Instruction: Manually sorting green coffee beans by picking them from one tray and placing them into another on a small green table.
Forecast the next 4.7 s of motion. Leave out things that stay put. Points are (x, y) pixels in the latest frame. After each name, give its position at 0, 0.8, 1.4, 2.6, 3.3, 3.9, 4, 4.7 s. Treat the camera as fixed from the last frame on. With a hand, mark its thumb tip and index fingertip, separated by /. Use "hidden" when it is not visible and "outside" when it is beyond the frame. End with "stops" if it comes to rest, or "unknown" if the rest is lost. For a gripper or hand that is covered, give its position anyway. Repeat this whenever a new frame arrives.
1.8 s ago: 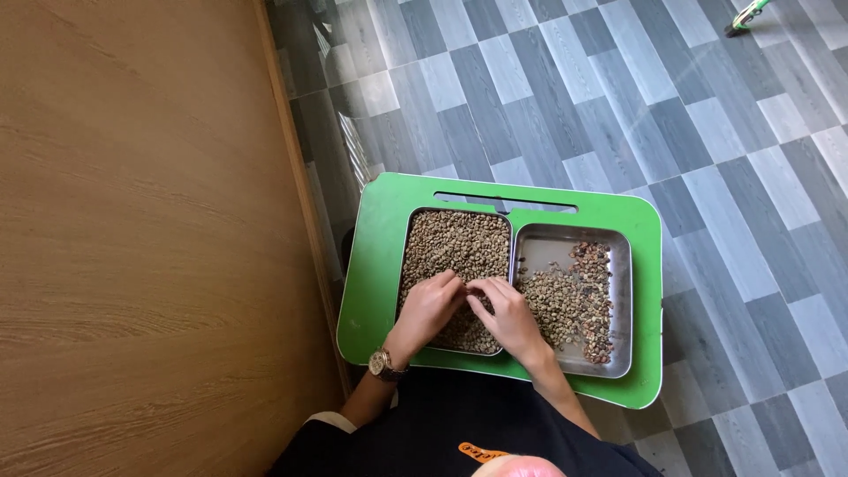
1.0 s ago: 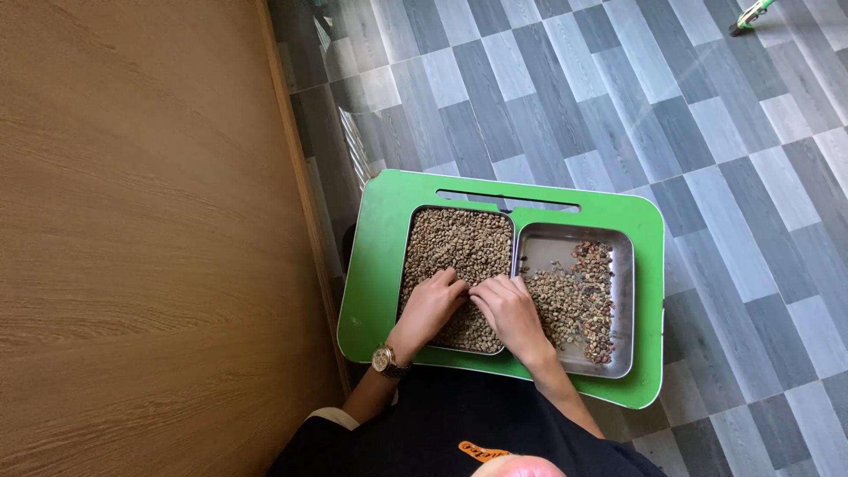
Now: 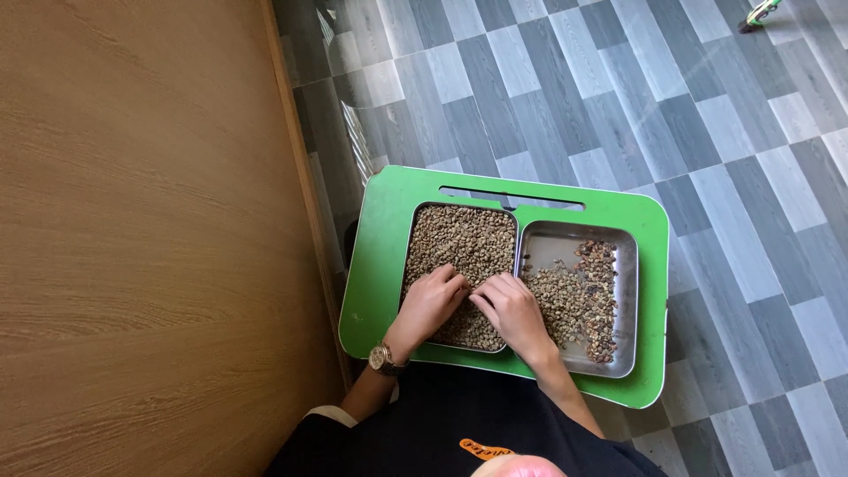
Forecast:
green coffee bean: hidden (492, 297) (484, 292) (511, 358) (530, 376) hidden hidden hidden
left hand: (463, 290)/(457, 294) (468, 291)/(461, 291) (474, 300)/(471, 299) (510, 361)/(495, 366) (480, 361)/(478, 348) (471, 321)/(464, 282) (471, 318)/(467, 284) (474, 296)/(463, 294)
right hand: (473, 296)/(478, 298) (493, 299)/(496, 298) (489, 307)/(487, 290) (507, 358)/(514, 355) (531, 371)/(534, 374) (549, 336)/(558, 326) (541, 326)/(549, 317) (484, 300)/(482, 292)

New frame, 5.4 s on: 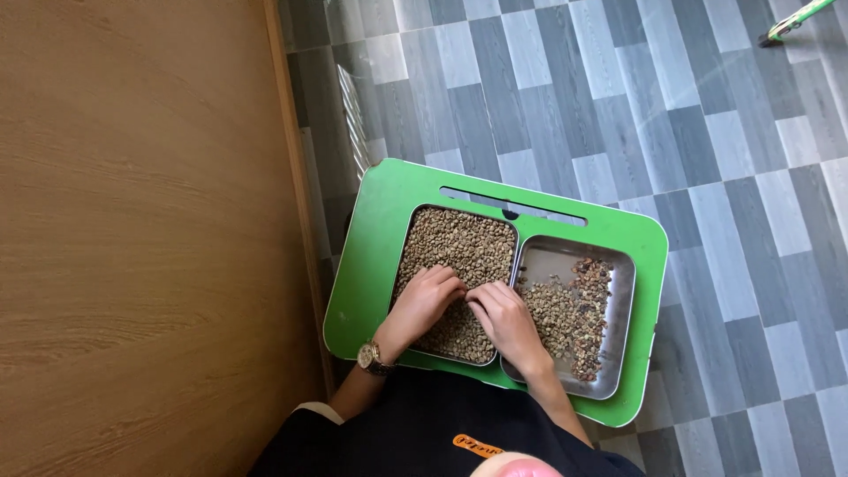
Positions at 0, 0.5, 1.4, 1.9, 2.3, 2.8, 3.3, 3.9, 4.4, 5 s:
left hand: (465, 295)/(455, 293) (467, 297)/(461, 297) (474, 311)/(464, 312) (465, 307)/(459, 307) (466, 302)/(457, 306) (470, 309)/(461, 312) (469, 317)/(463, 312) (460, 311)/(454, 275) (458, 299)/(453, 300) (452, 302)/(447, 304)
right hand: (471, 303)/(468, 300) (487, 303)/(486, 297) (479, 305)/(476, 298) (476, 306)/(471, 296) (490, 307)/(488, 298) (511, 317)/(520, 310) (473, 313)/(475, 312) (509, 312)/(519, 291) (465, 311)/(466, 289) (464, 300)/(461, 294)

